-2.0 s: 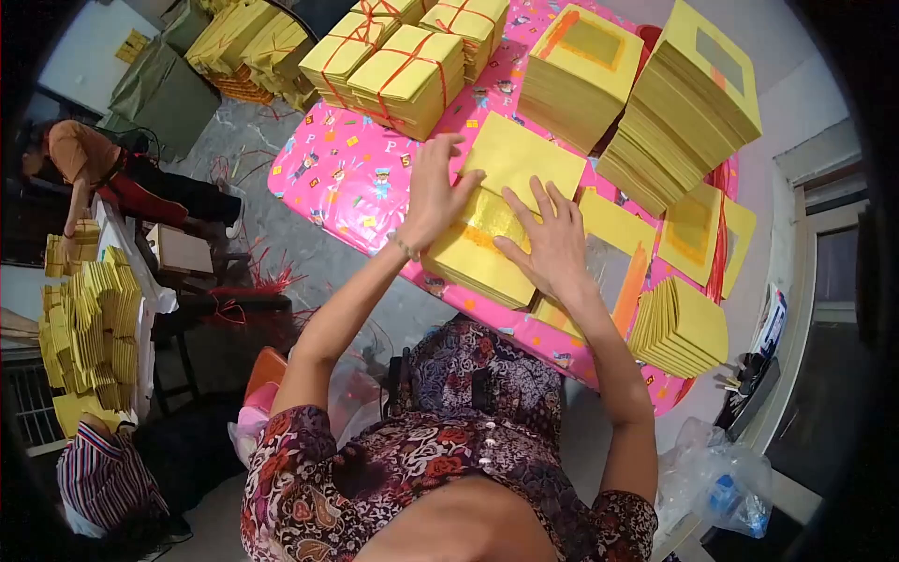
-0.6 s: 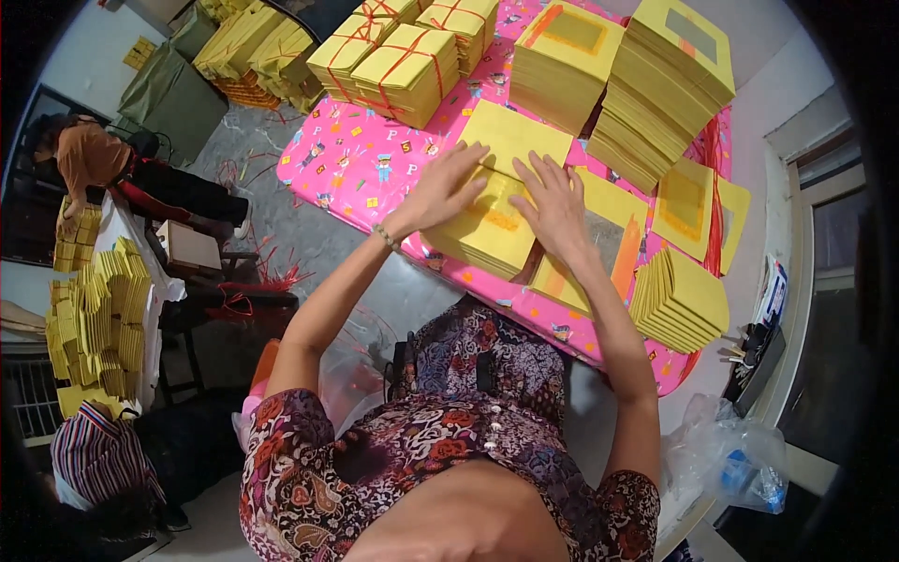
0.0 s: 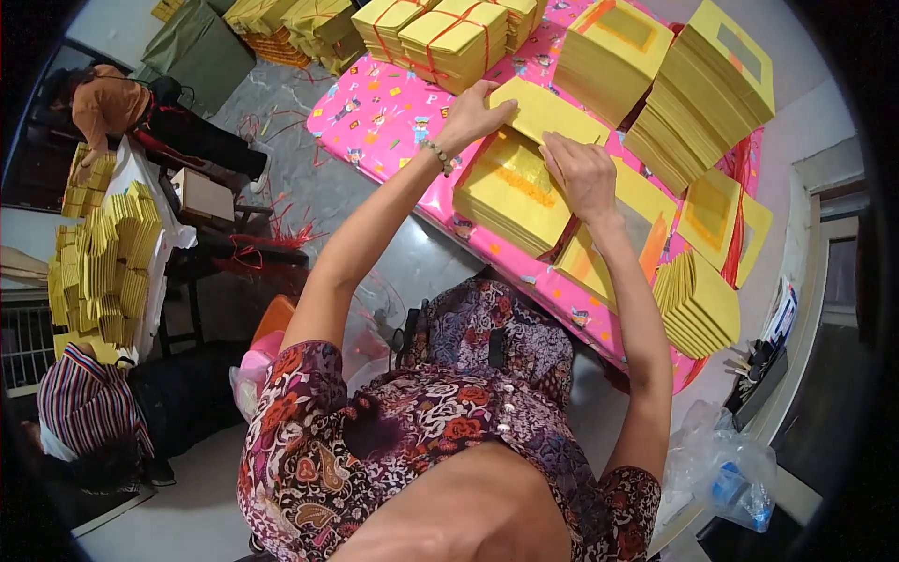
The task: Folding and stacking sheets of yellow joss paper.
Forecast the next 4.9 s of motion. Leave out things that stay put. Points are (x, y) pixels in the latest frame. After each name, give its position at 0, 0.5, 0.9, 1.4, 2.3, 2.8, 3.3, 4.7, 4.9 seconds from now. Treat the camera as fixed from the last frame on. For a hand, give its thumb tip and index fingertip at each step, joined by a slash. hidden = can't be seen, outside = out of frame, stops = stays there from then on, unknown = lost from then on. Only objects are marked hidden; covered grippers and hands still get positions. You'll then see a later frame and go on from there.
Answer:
batch of yellow joss paper sheets: (548, 117) (440, 122) (427, 148) stops
batch of yellow joss paper sheets: (523, 178) (523, 178) (523, 178) (514, 153) (514, 152) (516, 153) (519, 151) (529, 151) (529, 147)
left hand: (514, 102)/(493, 87) (403, 124)/(404, 113) (388, 142)/(376, 126) (479, 203)/(480, 165) (495, 204)/(481, 157) (495, 197)/(480, 158) (496, 196)/(482, 158) (491, 192)/(476, 155) (493, 199)/(474, 153)
right hand: (545, 152)/(549, 139) (547, 213)/(560, 187) (533, 235)/(543, 209) (554, 221)/(553, 219) (558, 217)/(556, 216) (559, 218)/(556, 216) (559, 215)/(558, 217) (544, 232)/(551, 217) (551, 226)/(554, 218)

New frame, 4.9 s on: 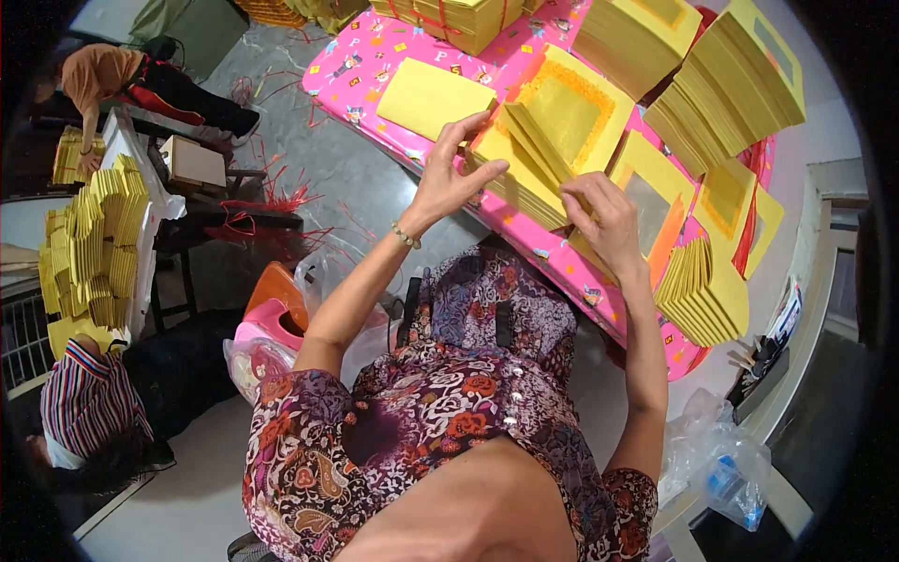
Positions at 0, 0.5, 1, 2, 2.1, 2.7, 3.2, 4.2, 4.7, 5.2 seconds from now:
batch of yellow joss paper sheets: (565, 112) (569, 116) (563, 115) (573, 94) (574, 94) (568, 93) (567, 95) (577, 91) stops
left hand: (505, 165)/(486, 115) (502, 142)/(533, 101) (503, 145)/(510, 131) (575, 163)/(593, 112) (576, 163)/(593, 111) (579, 162)/(590, 109) (576, 164)/(583, 107) (567, 163)/(570, 107) (562, 166)/(566, 108) (544, 161)/(558, 106)
right hand: (568, 198)/(571, 190) (567, 197)/(571, 194) (546, 198)/(567, 171) (606, 88)/(610, 93) (605, 86)/(610, 89) (578, 75)/(579, 65) (576, 78)/(578, 67) (573, 164)/(586, 122) (567, 164)/(581, 121) (562, 165)/(571, 121)

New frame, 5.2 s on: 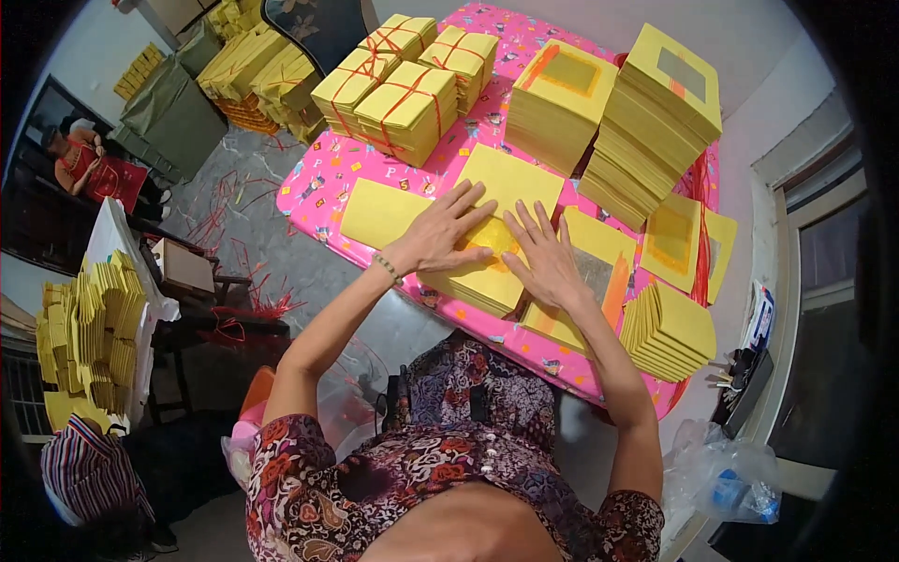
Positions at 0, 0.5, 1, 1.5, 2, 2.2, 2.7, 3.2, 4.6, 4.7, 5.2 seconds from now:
batch of yellow joss paper sheets: (510, 184) (508, 184) (513, 179) (451, 179) (384, 210) (391, 215) (396, 217) (402, 218) (379, 211) stops
batch of yellow joss paper sheets: hidden hidden (462, 239) (462, 239) (462, 239) (462, 239) (462, 239) (462, 239) (466, 214) (475, 219) (478, 226)
left hand: (488, 256)/(494, 202) (488, 248)/(490, 199) (469, 171)/(444, 156) (416, 181)/(409, 158) (358, 213)/(355, 200) (366, 217)/(361, 206) (374, 221)/(361, 208) (371, 225)/(353, 205) (437, 257)/(419, 223) (443, 260)/(427, 226) (452, 261)/(435, 228)
right hand: (505, 255)/(507, 213) (509, 247)/(510, 208) (520, 212)/(523, 197) (498, 188)/(507, 157) (423, 188)/(418, 173) (430, 199)/(423, 185) (435, 203)/(431, 189) (433, 191)/(431, 180) (484, 268)/(486, 265) (490, 270)/(490, 266) (495, 273)/(494, 270)

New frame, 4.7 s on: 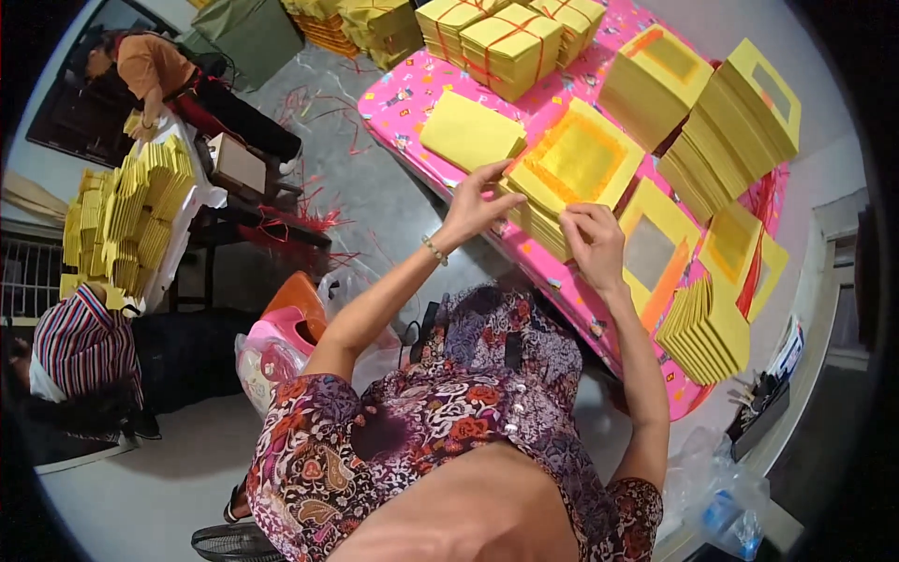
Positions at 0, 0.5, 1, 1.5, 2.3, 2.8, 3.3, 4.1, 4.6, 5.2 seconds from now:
batch of yellow joss paper sheets: (577, 157) (579, 164) (579, 164) (585, 162) (575, 163) (570, 148) (571, 171) (602, 136) stops
left hand: (521, 199)/(511, 162) (531, 201)/(519, 166) (531, 201)/(518, 167) (530, 204)/(548, 168) (530, 200)/(522, 160) (524, 192)/(516, 150) (538, 200)/(543, 194) (594, 215)/(611, 165) stops
right hand: (566, 220)/(566, 216) (571, 224)/(569, 221) (571, 223)/(569, 221) (571, 222)/(571, 221) (572, 223)/(572, 222) (571, 216)/(569, 215) (572, 229)/(576, 216) (623, 136)/(626, 132) (613, 130)/(616, 126) (604, 129)/(606, 124)

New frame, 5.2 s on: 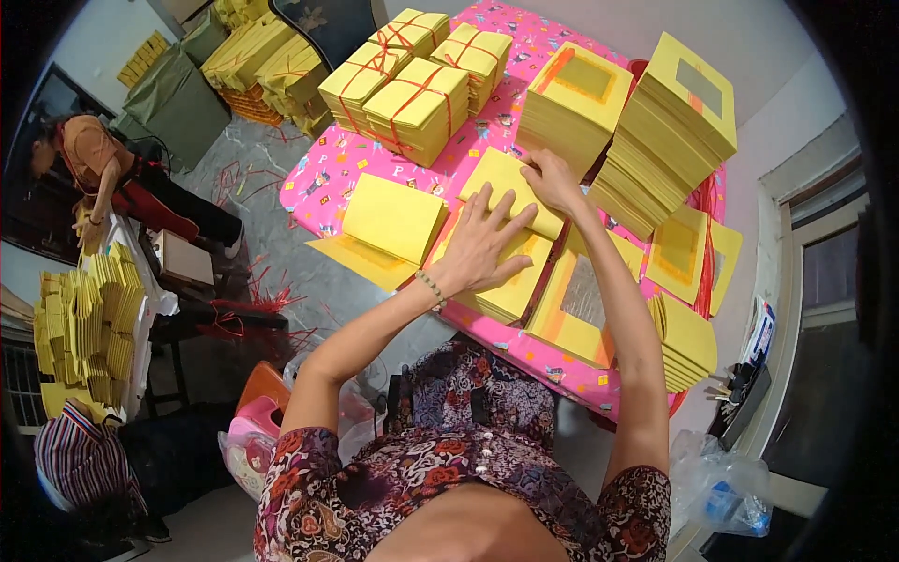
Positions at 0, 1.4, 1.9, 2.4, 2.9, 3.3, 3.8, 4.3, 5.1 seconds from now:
batch of yellow joss paper sheets: (514, 191) (518, 191) (517, 188) (519, 187) (521, 185) (518, 195) (475, 230) (507, 219) (412, 190)
left hand: (531, 260)/(533, 208) (515, 255)/(523, 215) (511, 254)/(516, 205) (502, 253)/(502, 201) (497, 226)/(494, 188) (505, 203)/(469, 183) (447, 234)/(410, 187) (343, 293)/(354, 282) (415, 247)/(411, 236)
right hand: (523, 168)/(524, 161) (521, 268)/(531, 225) (518, 269)/(527, 223) (505, 269)/(513, 221) (529, 230)/(528, 205) (525, 244)/(527, 225) (515, 210)/(510, 195) (535, 211)/(530, 202) (437, 163)/(439, 156)

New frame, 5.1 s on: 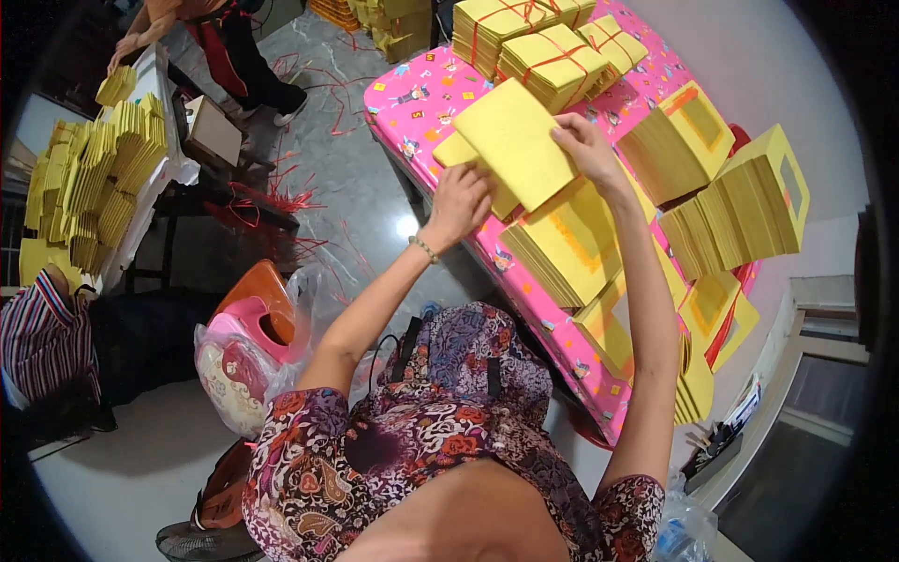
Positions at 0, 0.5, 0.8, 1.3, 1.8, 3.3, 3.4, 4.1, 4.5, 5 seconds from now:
batch of yellow joss paper sheets: (515, 142) (489, 162) (489, 166) (485, 165) (491, 166) (494, 158) stops
batch of yellow joss paper sheets: (582, 225) (582, 225) (582, 225) (582, 225) (582, 225) (594, 211) stops
left hand: (489, 197)/(490, 185) (487, 203)/(484, 188) (486, 203)/(474, 186) (481, 196)/(456, 166) (497, 194)/(490, 154) (516, 227)/(513, 204) (516, 226)/(513, 204) (516, 225)/(512, 202) (518, 226)/(516, 202) (527, 229)/(523, 200)
right hand: (550, 128)/(549, 121) (512, 152)/(517, 149) (513, 156)/(516, 150) (508, 152)/(516, 142) (507, 154)/(515, 142) (571, 263)/(570, 258) stops

